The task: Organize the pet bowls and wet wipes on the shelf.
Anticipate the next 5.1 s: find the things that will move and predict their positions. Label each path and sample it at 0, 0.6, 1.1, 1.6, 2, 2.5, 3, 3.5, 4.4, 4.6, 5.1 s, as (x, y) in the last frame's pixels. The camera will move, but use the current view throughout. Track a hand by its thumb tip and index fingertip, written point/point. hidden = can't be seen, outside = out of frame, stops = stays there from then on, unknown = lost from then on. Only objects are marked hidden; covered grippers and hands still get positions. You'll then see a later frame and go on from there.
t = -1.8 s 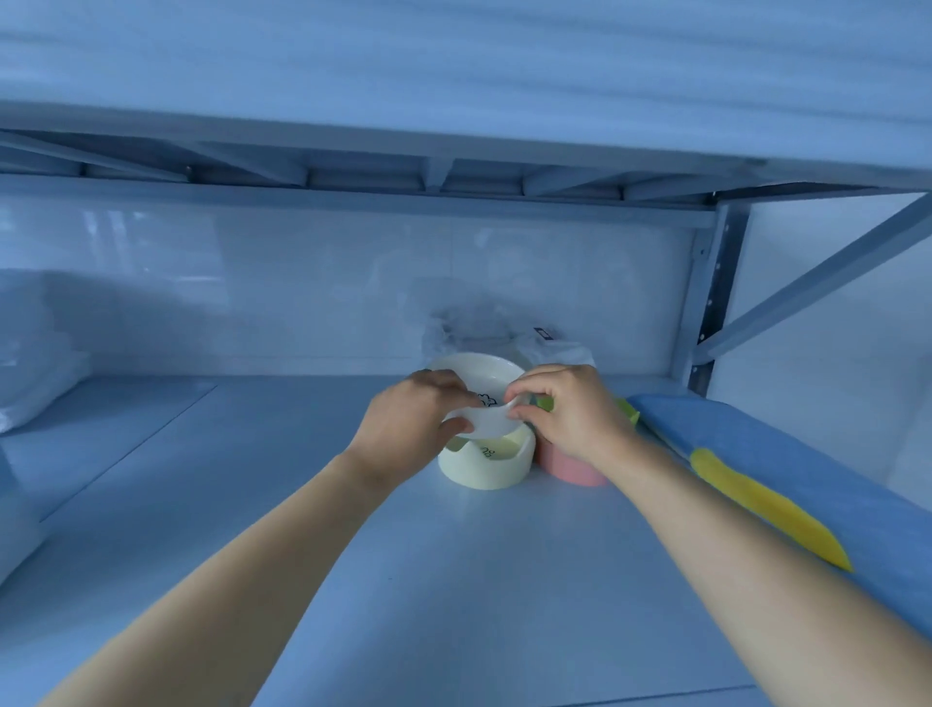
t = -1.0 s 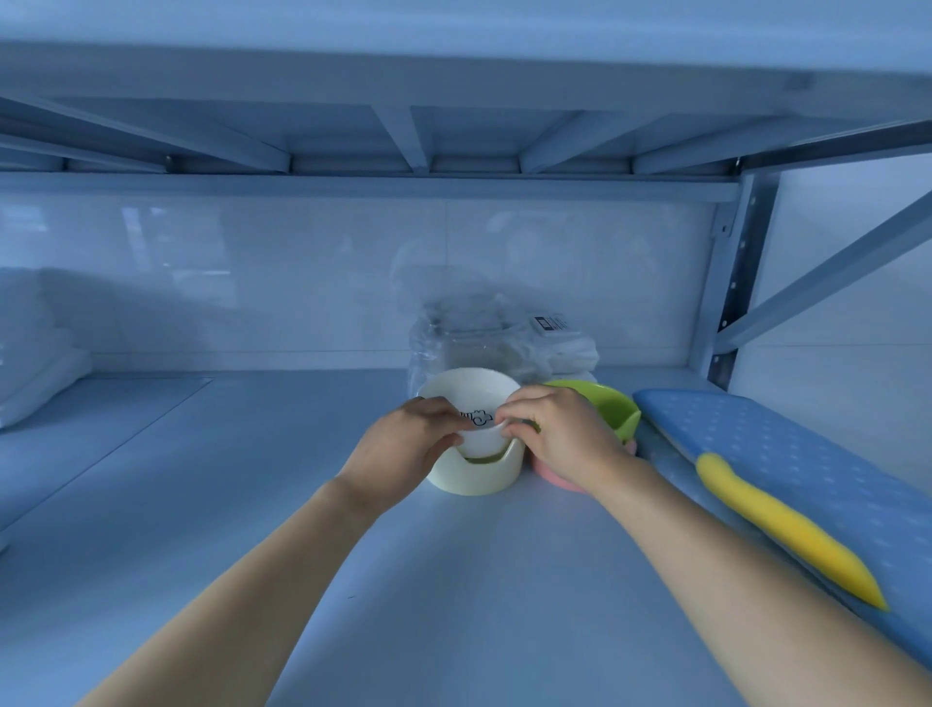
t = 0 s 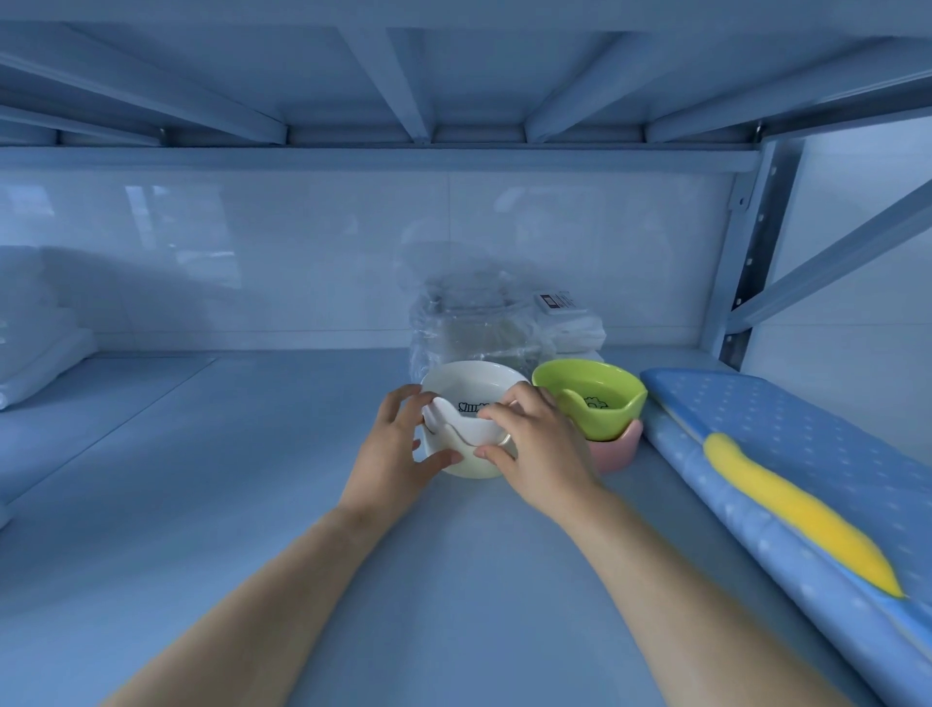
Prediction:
blue honeycare pet pad pack: outside outside outside outside outside outside (52, 357) (257, 327) (307, 306) (321, 299) (335, 286)
left hand: (457, 454)/(439, 398) (427, 445)/(411, 379) (101, 441)/(99, 365) outside outside outside outside (183, 456)/(73, 333) (253, 462)/(285, 389) (252, 426)/(302, 371) (266, 393)/(315, 350)
right hand: (474, 446)/(478, 412) (439, 432)/(436, 396) (107, 452)/(104, 417) outside outside outside (4, 460)/(65, 340) (260, 403)/(297, 311) (354, 428)/(307, 365) (350, 418)/(321, 349) (363, 386)/(329, 339)

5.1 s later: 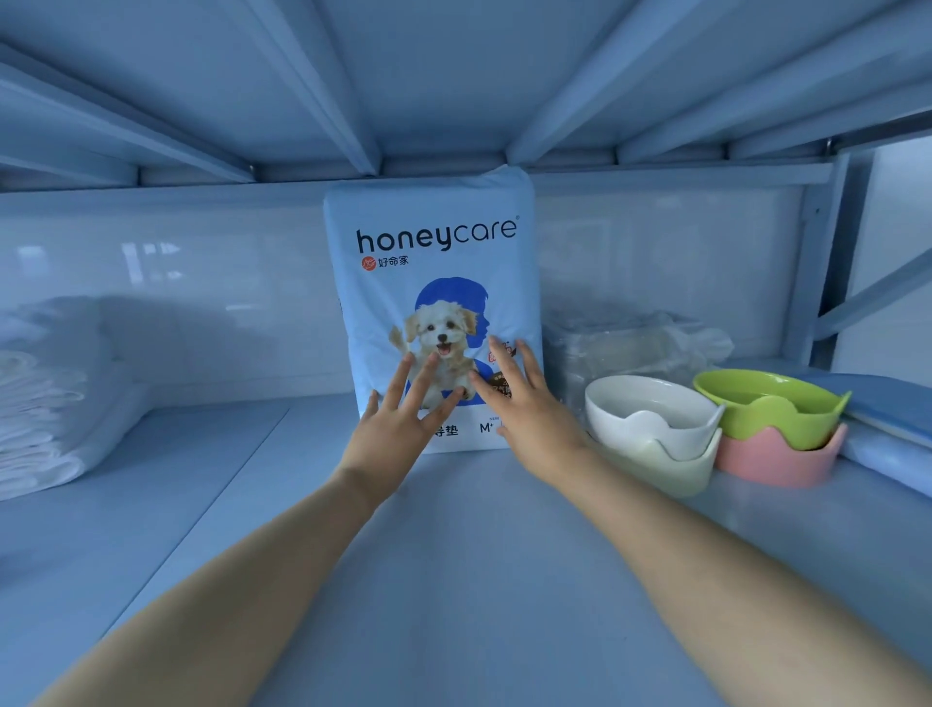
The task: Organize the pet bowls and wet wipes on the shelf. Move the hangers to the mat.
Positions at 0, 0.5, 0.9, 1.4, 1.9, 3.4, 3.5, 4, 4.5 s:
left hand: (394, 432)/(458, 379) (391, 420)/(446, 376) (402, 400)/(452, 369) (418, 422)/(442, 385) (388, 428)/(397, 402) outside outside outside outside
right hand: (508, 415)/(471, 365) (498, 407)/(470, 350) (501, 415)/(470, 360) (478, 417)/(465, 377) (443, 431)/(432, 394) outside outside outside outside

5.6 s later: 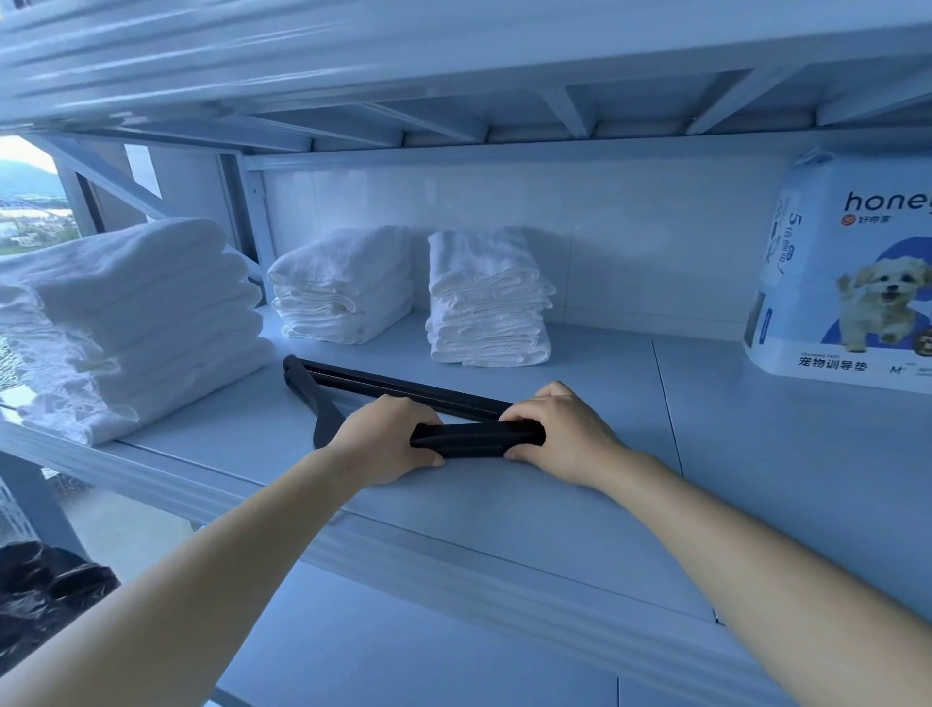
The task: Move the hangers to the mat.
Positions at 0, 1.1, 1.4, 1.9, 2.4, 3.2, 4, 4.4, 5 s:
bunch of black hangers: (396, 413) (414, 424) (463, 433) (600, 464) (884, 556) outside hidden hidden hidden
left hand: (444, 455)/(438, 440) (465, 467)/(439, 456) (532, 488)/(513, 471) (741, 566)/(714, 544) outside unknown
right hand: (501, 452)/(493, 420) (525, 467)/(528, 440) (596, 499)/(584, 462) (848, 597)/(827, 534) outside unknown

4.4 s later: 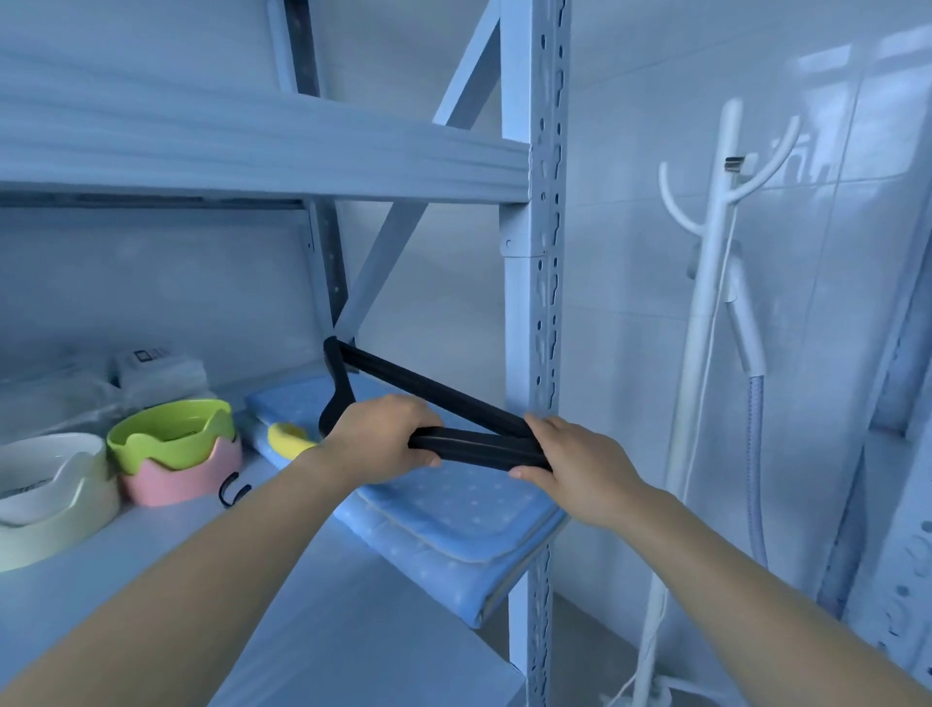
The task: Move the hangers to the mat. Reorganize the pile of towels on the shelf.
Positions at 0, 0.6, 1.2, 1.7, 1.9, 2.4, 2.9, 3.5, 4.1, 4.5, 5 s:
bunch of black hangers: (418, 413) (417, 424) (421, 421) (433, 421) (442, 424) (460, 434) (460, 434) hidden hidden hidden hidden
left hand: (441, 453)/(430, 445) (454, 449)/(445, 445) (450, 455)/(453, 440) (473, 450)/(477, 433) (476, 453)/(478, 422) (440, 492)/(430, 467) outside/(248, 694) unknown
right hand: (509, 461)/(524, 422) (490, 453)/(485, 434) (491, 462)/(502, 448) (500, 455)/(504, 448) (504, 462)/(500, 436) (470, 479)/(452, 460) (306, 706)/(274, 678) unknown

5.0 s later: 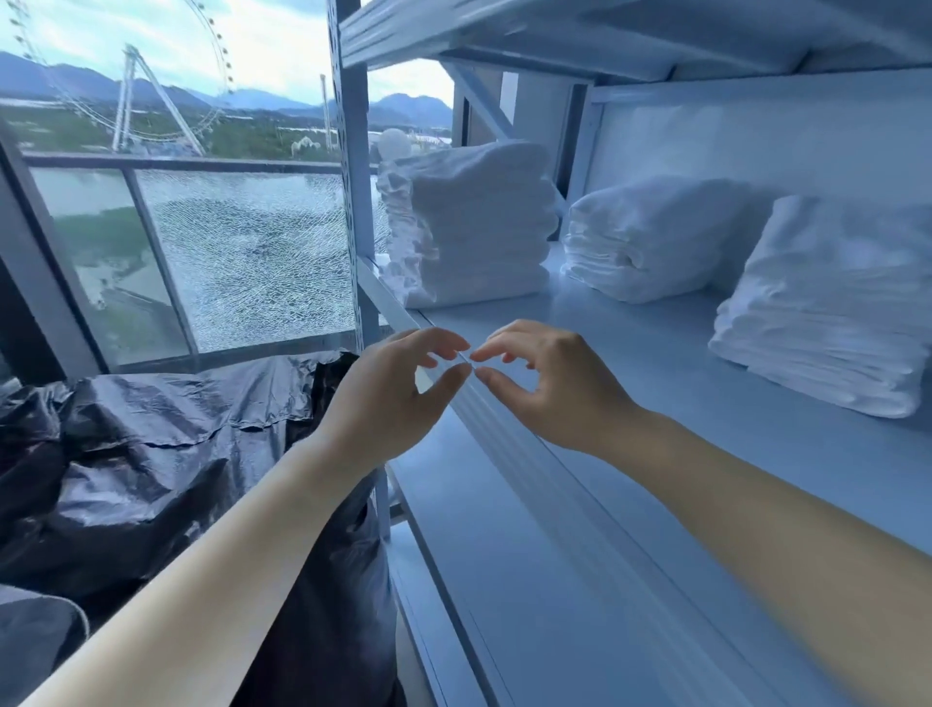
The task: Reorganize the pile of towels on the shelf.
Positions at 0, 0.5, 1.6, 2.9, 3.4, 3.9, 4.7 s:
left hand: (464, 365)/(470, 350) (416, 283)/(422, 272) (417, 300)/(433, 269) (421, 284)/(446, 239) (433, 284)/(449, 239) (428, 281)/(455, 231) (543, 288)/(553, 262)
right hand: (478, 369)/(471, 359) (443, 280)/(440, 276) (487, 291)/(481, 230) (495, 275)/(488, 233) (491, 277)/(488, 230) (491, 274)/(491, 233) (582, 289)/(590, 256)

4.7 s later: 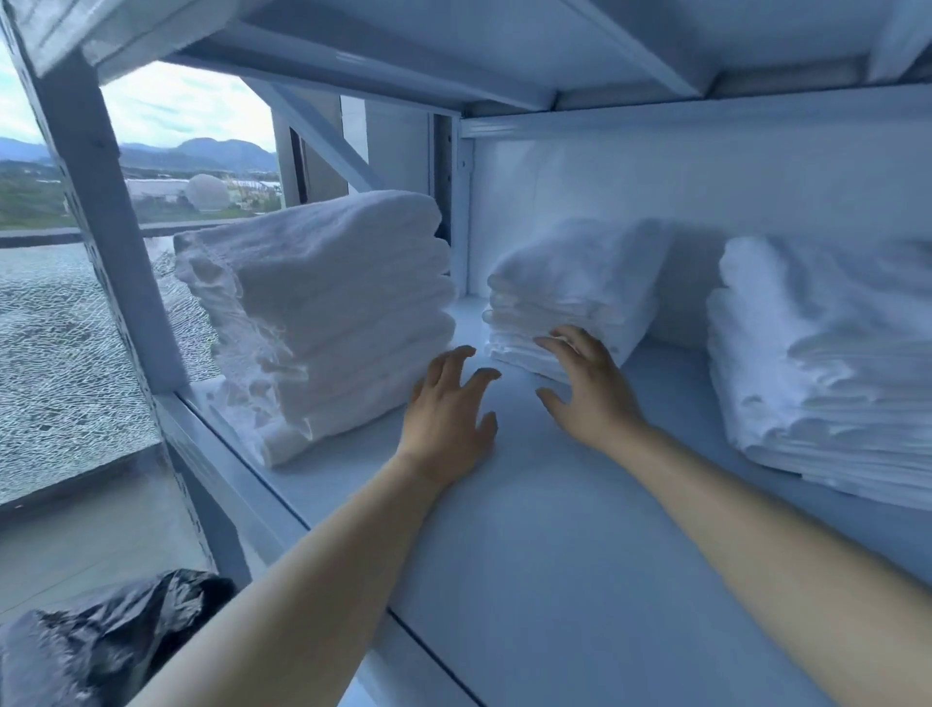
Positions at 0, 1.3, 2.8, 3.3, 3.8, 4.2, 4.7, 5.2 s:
small stack of white towels: (572, 299) (570, 298) (610, 323) (590, 318) (585, 319) (579, 328) (572, 340) (572, 337)
left hand: (492, 407)/(495, 362) (449, 409)/(455, 372) (541, 404)/(553, 315) (501, 399)/(511, 331) (475, 382)/(512, 331) (459, 397)/(500, 350) (472, 449)/(509, 384) (506, 434)/(563, 385)
right hand: (540, 391)/(540, 342) (591, 369)/(567, 339) (643, 420)/(639, 336) (623, 413)/(603, 341) (659, 412)/(600, 346) (651, 423)/(595, 365) (622, 455)/(640, 347) (630, 439)/(637, 337)

